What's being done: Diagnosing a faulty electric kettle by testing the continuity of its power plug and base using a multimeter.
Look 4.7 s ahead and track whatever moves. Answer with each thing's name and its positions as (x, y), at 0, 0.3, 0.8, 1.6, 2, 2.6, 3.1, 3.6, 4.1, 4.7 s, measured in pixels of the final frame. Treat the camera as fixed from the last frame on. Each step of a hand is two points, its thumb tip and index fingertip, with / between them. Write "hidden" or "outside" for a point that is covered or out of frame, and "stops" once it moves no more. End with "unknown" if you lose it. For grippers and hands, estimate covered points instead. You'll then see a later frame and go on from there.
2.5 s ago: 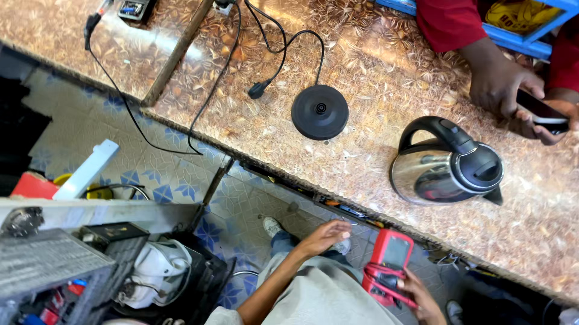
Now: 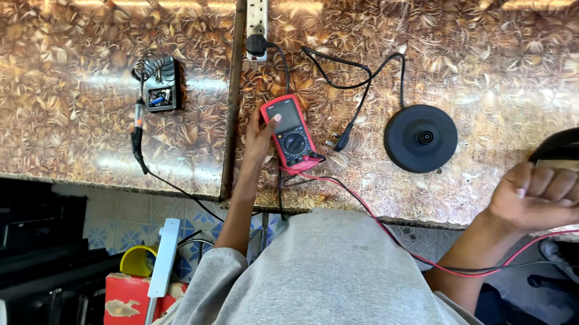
red digital multimeter: (289, 133) (294, 130) (295, 129) (299, 125) stops
red test probe: hidden (455, 200) (395, 223) (368, 210) (240, 151) (157, 140) (308, 209) (315, 213) (310, 190) (325, 167)
black test probe: hidden (451, 208) (379, 223) (374, 227) (545, 251) (463, 238) (394, 227) (389, 229) (375, 168) (375, 159)
black three-pin plug of the kettle base: (341, 141) (341, 141) (341, 141) (341, 141) (341, 141) (341, 141) (341, 141) (341, 141) (341, 141) (356, 142)
left hand: (276, 117)/(261, 104) (289, 135)/(265, 108) (287, 132)/(267, 104) (364, 205)/(362, 202) (233, 156)/(247, 155) (128, 148)/(142, 121) (330, 203)/(331, 192) (342, 203)/(344, 197) (331, 182)/(333, 174) (340, 157)/(343, 143)
right hand: (576, 193)/(559, 206) (480, 204)/(422, 197) (372, 202)/(370, 193) (348, 210)/(352, 165) (472, 190)/(486, 163) outside (376, 211)/(377, 201) (371, 212)/(371, 205) (360, 147)/(353, 137) (369, 138)/(366, 129)

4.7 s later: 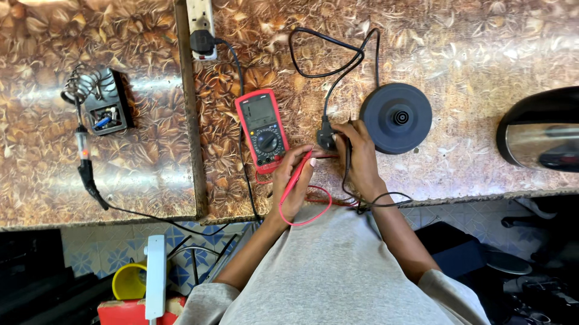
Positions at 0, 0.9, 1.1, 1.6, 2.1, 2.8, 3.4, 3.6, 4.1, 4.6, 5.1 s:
red test probe: (297, 173) (314, 162) (314, 161) (312, 160) (314, 161) (312, 162) (311, 162) (318, 160) (324, 163) (322, 164) (317, 167)
black test probe: (347, 153) (357, 160) (385, 164) (439, 158) (449, 139) (447, 135) (447, 133) (448, 133) (448, 134) (448, 134) (395, 159)
black three-pin plug of the kettle base: (326, 137) (335, 141) stops
left hand: (311, 161)/(311, 145) (329, 149)/(331, 139) (327, 150)/(330, 141) (327, 151)/(331, 142) (328, 150)/(332, 143) (328, 151)/(332, 144) (329, 151)/(332, 143) (331, 151)/(336, 140) (343, 155)/(343, 143) (340, 155)/(342, 143) (326, 151)/(331, 136)
right hand: (338, 132)/(333, 124) (342, 144)/(343, 132) (375, 147)/(374, 124) (441, 134)/(426, 136) (445, 114)/(430, 128) (443, 109)/(431, 124) (438, 106)/(428, 120) (439, 107)/(429, 121) (441, 110)/(429, 123) (438, 108)/(427, 123) (386, 134)/(377, 145)

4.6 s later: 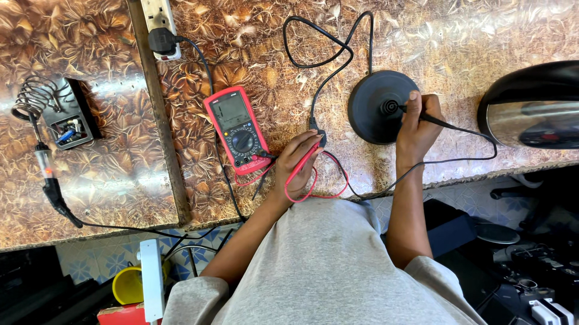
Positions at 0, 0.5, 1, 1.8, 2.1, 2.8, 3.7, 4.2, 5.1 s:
red test probe: (303, 160) (297, 164) (303, 163) hidden hidden (313, 151) stops
black test probe: (429, 118) (374, 150) (354, 145) (339, 157) stops
left hand: (320, 149)/(322, 136) (305, 146)/(309, 130) (312, 145)/(312, 129) (294, 170)/(307, 139) (297, 171)/(310, 147) (188, 278)/(190, 284) outside outside (320, 170)/(330, 173)
right hand: (417, 92)/(407, 108) (365, 123)/(358, 135) (350, 123)/(339, 147) (375, 154)/(371, 148) (469, 207)/(462, 191) (311, 220)/(304, 232) (261, 225)/(261, 243) (265, 244)/(263, 263) (323, 186)/(321, 178)

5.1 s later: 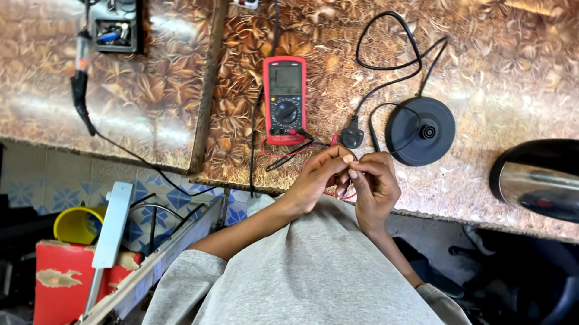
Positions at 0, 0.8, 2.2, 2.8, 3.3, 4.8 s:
left hand: (347, 154)/(352, 161) (352, 151)/(347, 126) (352, 151)/(345, 128) (351, 154)/(350, 128) (351, 151)/(348, 127) (349, 145)/(353, 118)
right hand: (348, 168)/(349, 160) (371, 147)/(368, 145) (368, 143)/(363, 141) (365, 148)/(362, 148) (367, 146)/(362, 146) (362, 143)/(356, 141)

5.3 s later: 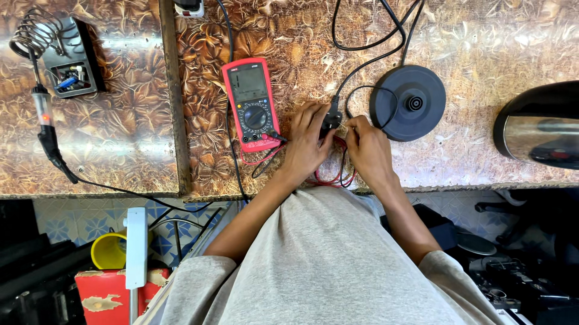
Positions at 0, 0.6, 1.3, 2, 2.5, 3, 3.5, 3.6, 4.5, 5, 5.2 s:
black test probe: (358, 140) (358, 140) (358, 140) (364, 129) (374, 134) (370, 134) (376, 129) (378, 128) (359, 132) (367, 125) (362, 126)
right hand: (351, 129)/(349, 126) (341, 131)/(337, 128) (342, 134)/(339, 132) (355, 136)/(363, 123) (372, 125)/(380, 126) (372, 134)/(371, 133) (367, 132)/(352, 128) (365, 129)/(351, 126) (351, 157)/(345, 139) (360, 132)/(345, 126) (357, 133)/(345, 128)

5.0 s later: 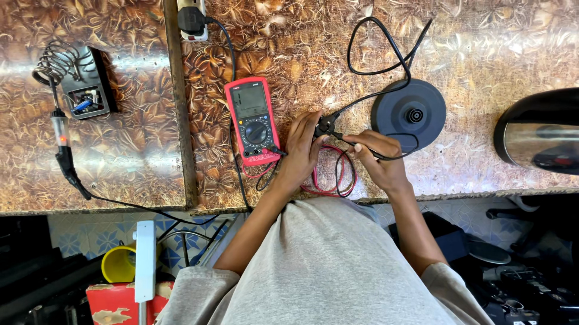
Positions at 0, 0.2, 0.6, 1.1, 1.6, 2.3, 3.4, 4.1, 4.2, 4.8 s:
black test probe: (351, 142) (350, 143) (343, 148) (342, 149) (340, 150) (344, 147) (364, 157) (344, 154) (344, 154) (387, 164)
left hand: (325, 135)/(322, 109) (326, 136)/(323, 110) (325, 137)/(322, 111) (326, 141)/(324, 113) (328, 140)/(319, 112) (321, 137)/(318, 112) (332, 145)/(329, 117) (333, 147)/(331, 123) (333, 146)/(330, 124) (324, 152)/(325, 130)
right hand: (356, 144)/(341, 138) (354, 145)/(342, 141) (352, 158)/(340, 143) (351, 162)/(343, 145) (350, 158)/(338, 145) (349, 161)/(341, 144) (364, 144)/(356, 154) (336, 151)/(330, 145) (337, 150)/(330, 146) (372, 147)/(359, 134)

